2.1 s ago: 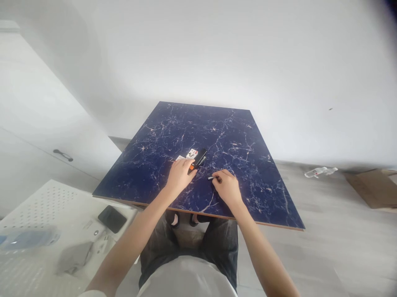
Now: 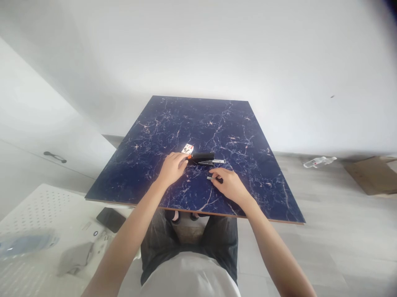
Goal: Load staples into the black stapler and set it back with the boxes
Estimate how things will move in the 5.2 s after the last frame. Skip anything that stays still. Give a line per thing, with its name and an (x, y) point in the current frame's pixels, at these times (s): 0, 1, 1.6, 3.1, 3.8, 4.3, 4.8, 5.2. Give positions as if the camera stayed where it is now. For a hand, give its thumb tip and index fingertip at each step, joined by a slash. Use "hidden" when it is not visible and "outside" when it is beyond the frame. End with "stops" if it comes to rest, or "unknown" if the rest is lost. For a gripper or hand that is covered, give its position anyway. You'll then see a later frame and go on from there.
silver strip of staples: (209, 178) (217, 176) (222, 165) (220, 164) (219, 161) (217, 161) hidden hidden
left hand: (186, 161)/(190, 156) (185, 162)/(189, 156) (185, 162)/(190, 156) (204, 172)/(207, 168) (198, 168)/(202, 167) (191, 164)/(193, 150) (193, 164)/(196, 150) (206, 174)/(206, 158)
right hand: (214, 178)/(208, 172) (221, 175)/(216, 173) (227, 164)/(225, 165) (223, 166)/(220, 165) (225, 159)/(223, 156) (226, 167)/(221, 161) (217, 166)/(215, 155) (209, 163)/(211, 149)

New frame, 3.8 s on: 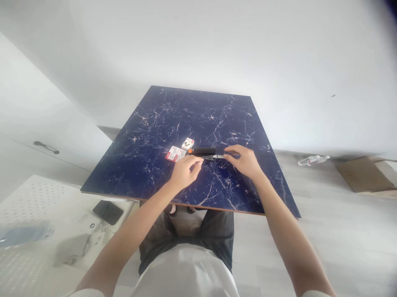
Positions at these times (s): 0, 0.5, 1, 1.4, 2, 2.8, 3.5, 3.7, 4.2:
small white printed staple box: (188, 144) (188, 144) (188, 144) (188, 144) (188, 144) (188, 144) (191, 145) (191, 145) (199, 148)
red and white staple box: (172, 153) (172, 153) (172, 153) (172, 153) (171, 151) (198, 162) stops
left hand: (200, 162)/(203, 162) (192, 159)/(194, 144) (193, 159)/(197, 144) (207, 169)/(207, 152) (171, 158)/(180, 145) (196, 174)/(204, 152) (187, 144)/(188, 137) (189, 143)/(192, 137) (195, 168)/(201, 145)
right hand: (226, 155)/(224, 152) (227, 162)/(222, 157) (218, 161)/(217, 150) (210, 158)/(213, 144) (208, 160)/(210, 149) stops

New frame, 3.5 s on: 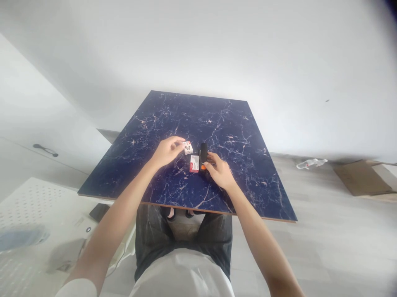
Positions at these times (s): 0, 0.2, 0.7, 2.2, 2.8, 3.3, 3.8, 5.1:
black stapler with orange button: (203, 157) (204, 157) (204, 156) (256, 144) (264, 142) stops
small white printed staple box: (188, 148) (188, 148) (196, 151) (246, 139) (253, 138) stops
red and white staple box: (195, 163) (195, 163) (194, 164) (248, 148) (254, 147) stops
left hand: (184, 147)/(186, 141) (187, 146)/(190, 140) (192, 171)/(199, 148) (244, 157)/(247, 142) (252, 157)/(256, 139) (200, 150)/(199, 143) (198, 158)/(204, 152) (198, 157)/(205, 149)
right hand: (207, 163)/(205, 153) (207, 163)/(205, 153) (207, 163)/(205, 153) (258, 153)/(259, 147) (265, 151)/(267, 145) (209, 156)/(212, 141) (188, 167)/(186, 146) (188, 167)/(186, 147)

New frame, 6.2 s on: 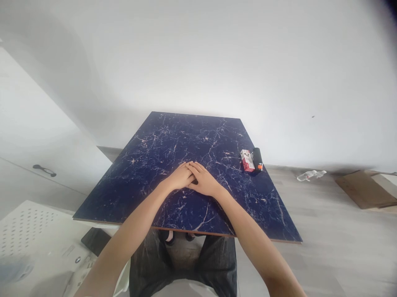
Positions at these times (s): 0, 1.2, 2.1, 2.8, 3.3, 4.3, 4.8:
black stapler with orange button: (257, 159) hidden (154, 155) (154, 152) stops
small white printed staple box: (245, 154) (184, 148) (154, 145) (149, 143) (131, 142) stops
red and white staple box: (248, 164) (186, 157) (148, 152) (147, 151) (149, 150) hidden hidden
left hand: (197, 175)/(202, 171) (170, 153)/(172, 148) (148, 159)/(147, 158) (149, 158)/(146, 159) (149, 156)/(147, 156) stops
right hand: (186, 186)/(184, 165) (184, 148)/(191, 140) (164, 153)/(161, 149) (167, 146)/(165, 145) (165, 146)/(167, 144) (168, 144)/(166, 143) (176, 145)/(173, 147)

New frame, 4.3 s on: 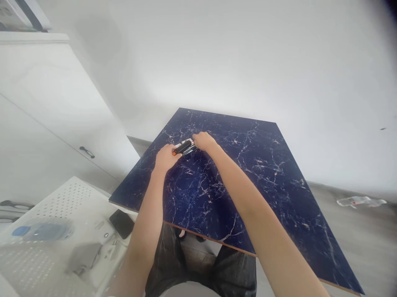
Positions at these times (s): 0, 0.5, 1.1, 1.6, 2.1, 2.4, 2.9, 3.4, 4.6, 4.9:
black stapler with orange button: (184, 148) (183, 147) (181, 147) (181, 147) (181, 146) (183, 146) (182, 147) (184, 148) (224, 172) (226, 171)
small white printed staple box: (187, 140) (187, 140) (187, 140) (187, 140) (187, 140) (187, 140) (187, 140) (181, 140) (216, 163) (216, 161)
red and white staple box: hidden hidden hidden hidden (175, 145) (175, 146) (167, 146) hidden (216, 177) (210, 171)
left hand: (180, 154)/(177, 152) (179, 154)/(176, 151) (178, 157)/(176, 152) (178, 156)/(177, 152) (178, 155)/(178, 150) (176, 149)/(176, 148) (166, 149)/(166, 145) (180, 145)/(185, 138) (208, 172)/(216, 163) (229, 190)/(228, 168)
right hand: (196, 142)/(194, 141) (204, 145)/(200, 146) (197, 146)/(195, 135) (192, 149)/(187, 139) (191, 154)/(188, 153) (190, 155)/(188, 154) (190, 155)/(188, 156) (194, 156)/(190, 151) (242, 176)/(235, 165) (232, 176)/(225, 163)

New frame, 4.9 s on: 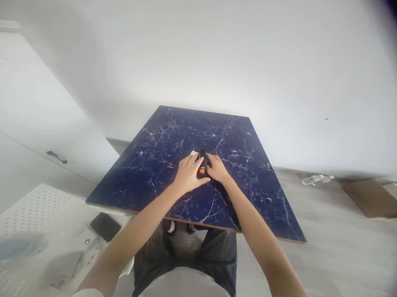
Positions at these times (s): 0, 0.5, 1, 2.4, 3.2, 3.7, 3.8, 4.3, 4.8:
red and white staple box: (188, 163) (178, 155) stops
left hand: (206, 178)/(204, 159) (187, 167)/(194, 160) (185, 164)/(189, 161) (183, 165)/(186, 159) (183, 165)/(186, 158) (183, 164)/(185, 158) (183, 165)/(185, 159) (185, 167)/(188, 156) (186, 169)/(188, 157)
right hand: (209, 166)/(202, 155) (206, 167)/(204, 157) (206, 170)/(206, 166) (212, 166)/(212, 166) (215, 165)/(214, 165) (212, 168)/(211, 167) (212, 167)/(210, 167) (216, 165)/(213, 165) (217, 167)/(214, 172)

